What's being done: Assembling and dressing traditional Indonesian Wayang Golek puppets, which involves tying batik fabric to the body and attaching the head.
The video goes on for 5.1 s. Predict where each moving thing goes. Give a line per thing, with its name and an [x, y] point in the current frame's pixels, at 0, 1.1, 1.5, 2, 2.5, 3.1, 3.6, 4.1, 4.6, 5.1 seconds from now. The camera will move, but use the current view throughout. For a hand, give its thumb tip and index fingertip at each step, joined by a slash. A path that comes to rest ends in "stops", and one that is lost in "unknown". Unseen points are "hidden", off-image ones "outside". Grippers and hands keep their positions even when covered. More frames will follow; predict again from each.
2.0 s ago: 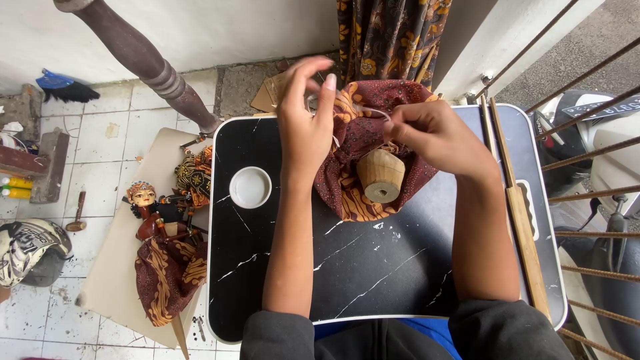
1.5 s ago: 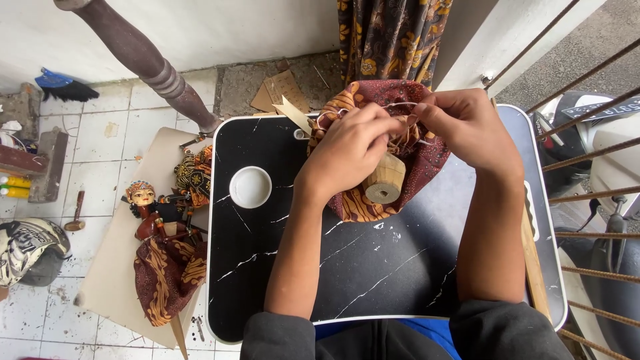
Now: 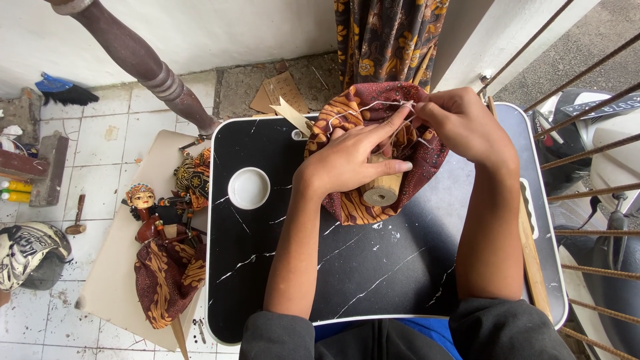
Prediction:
headless puppet with batik skirt: [380, 157] [378, 154] [380, 156] [375, 155] [375, 156] [382, 156] [381, 160] [379, 161] [372, 159] [366, 153]
white string: [392, 104] [360, 147] [386, 148] [368, 144] [366, 147] [328, 136] [392, 156] [387, 147] [359, 158] [357, 144]
left hand: [409, 166]/[407, 106] [304, 116]/[291, 136] [382, 144]/[379, 136] [358, 152]/[369, 134] [355, 153]/[358, 140] [405, 167]/[397, 176] [389, 144]/[384, 154] [387, 140]/[374, 151] [361, 140]/[346, 150] [356, 102]/[349, 118]
right hand: [417, 106]/[426, 132] [413, 131]/[421, 135] [402, 137]/[400, 130] [382, 147]/[376, 132] [378, 140]/[378, 132] [395, 153]/[406, 159] [405, 154]/[401, 164] [388, 151]/[400, 157] [378, 156]/[396, 161] [373, 145]/[394, 157]

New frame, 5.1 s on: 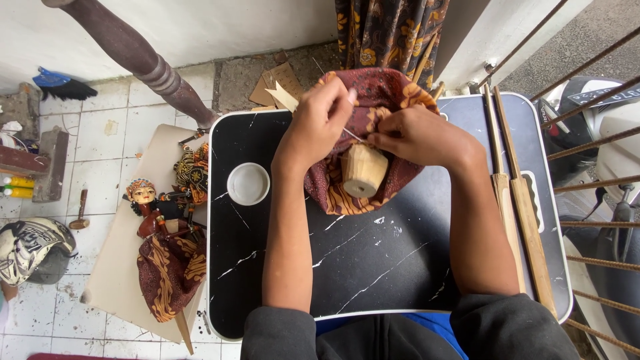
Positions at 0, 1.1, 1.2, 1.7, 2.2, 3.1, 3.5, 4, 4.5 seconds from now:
headless puppet with batik skirt: [366, 147] [356, 137] [354, 137] [356, 142] [355, 149] stops
white string: [356, 137] [339, 124] [335, 123] [351, 134] [354, 135] [361, 109] [366, 119] [355, 112] [365, 106]
left hand: [354, 94]/[348, 110] [306, 69]/[304, 92] [301, 69]/[300, 93] [330, 80]/[332, 97] [360, 110]/[365, 122] [355, 117]/[350, 98] [366, 125]/[371, 120] [359, 111]/[352, 99] [365, 116]/[353, 106]
right hand: [372, 138]/[394, 150] [363, 137]/[384, 147] [363, 138]/[388, 146] [383, 124]/[406, 141] [376, 95]/[384, 117] [367, 109]/[367, 97] [362, 97]/[365, 97] [361, 105]/[357, 102] [363, 105]/[367, 94]

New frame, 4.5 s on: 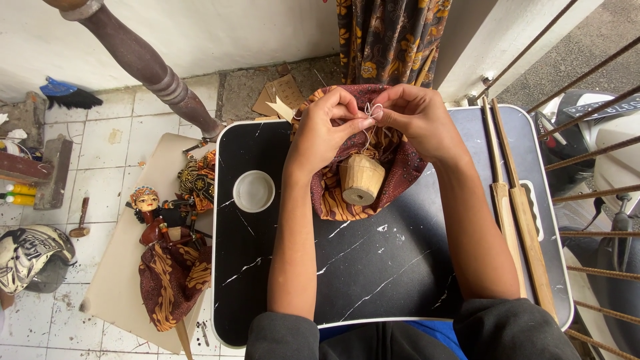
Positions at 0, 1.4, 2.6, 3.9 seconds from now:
white string: [371, 115] [366, 129] [360, 132] [353, 155]
left hand: [371, 124]/[360, 115] [360, 121]/[350, 113] [356, 120]/[365, 119] [319, 117]/[323, 127]
right hand: [369, 114]/[373, 104] [366, 122]/[362, 121] [369, 118]/[364, 121] [400, 167]/[402, 168]

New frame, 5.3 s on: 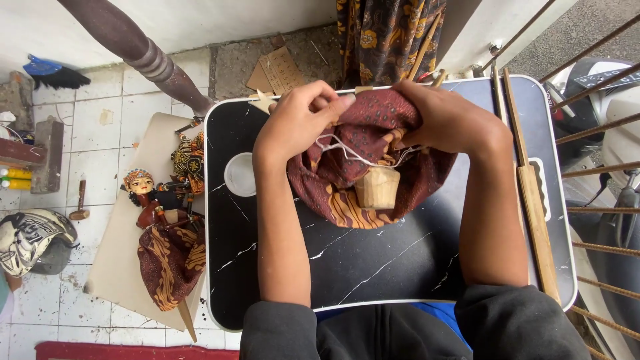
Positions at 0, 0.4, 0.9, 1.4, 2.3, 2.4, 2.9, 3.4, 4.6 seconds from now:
headless puppet with batik skirt: [372, 156] [372, 168] [371, 172] [379, 182] [379, 160] [381, 145] [384, 106] [387, 111] [389, 108]
white string: [348, 152] [345, 164] [353, 170] [358, 191] [350, 177] [353, 175] hidden hidden hidden
left hand: [351, 101]/[341, 106] [353, 120]/[341, 105] [347, 135]/[345, 110] [360, 143]/[355, 128] [359, 110]/[359, 107] [359, 102]/[359, 96] [362, 69]/[347, 84] [382, 94]/[377, 60] [361, 109]/[363, 95]
right hand: [406, 146]/[393, 102] [406, 156]/[395, 135] [393, 164]/[388, 117] [400, 170]/[392, 135] [426, 143]/[394, 138] [426, 114]/[409, 128] [395, 104]/[413, 29] [369, 98]/[395, 26] [380, 91]/[422, 31]

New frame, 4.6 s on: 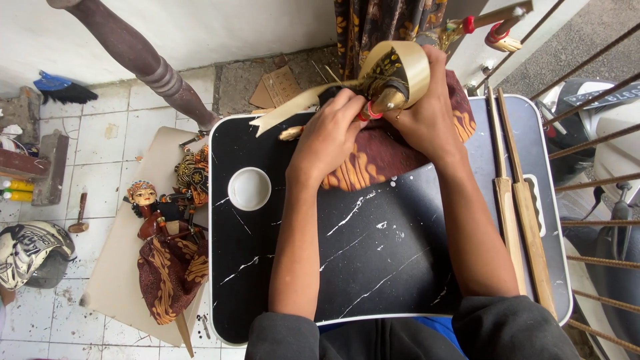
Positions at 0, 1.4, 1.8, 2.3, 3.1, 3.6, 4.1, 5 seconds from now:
headless puppet with batik skirt: [388, 120] [394, 148] [392, 155] [397, 153] [400, 141] [398, 134] [400, 122] [407, 107]
left hand: [362, 120]/[364, 108] [350, 93]/[342, 69] [348, 87]/[306, 68] [354, 95]/[348, 65] [359, 97]/[336, 73] [360, 101]/[328, 55] [358, 88]/[339, 48] [346, 116]/[356, 83]
right hand: [380, 104]/[417, 51] [382, 135]/[377, 103] [377, 137]/[383, 74] [385, 148]/[379, 81] [419, 114]/[394, 84] [420, 82]/[414, 81] [440, 52]/[429, 58] [514, 40]/[494, 39]

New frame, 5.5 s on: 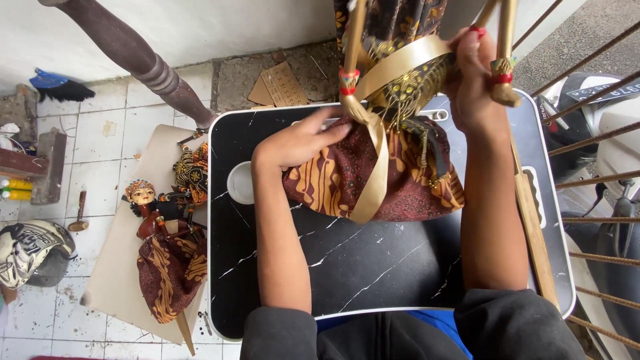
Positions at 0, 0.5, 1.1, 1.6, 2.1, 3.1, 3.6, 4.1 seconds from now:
headless puppet with batik skirt: [392, 130] [388, 144] [377, 153] [387, 159] [384, 158] [385, 149] stops
left hand: [347, 127]/[354, 112] [357, 156]/[350, 142] [333, 112]/[312, 121] [385, 152]/[390, 108] [381, 122]/[387, 97] [360, 125]/[358, 119] [394, 198]/[393, 138] [372, 117]/[364, 120]
right hand: [473, 31]/[453, 50] [433, 56]/[428, 74] [411, 84]/[414, 94] [406, 104]/[425, 94] [403, 190]/[399, 139] [395, 193]/[399, 138] [404, 116]/[405, 118] [396, 169]/[404, 122]

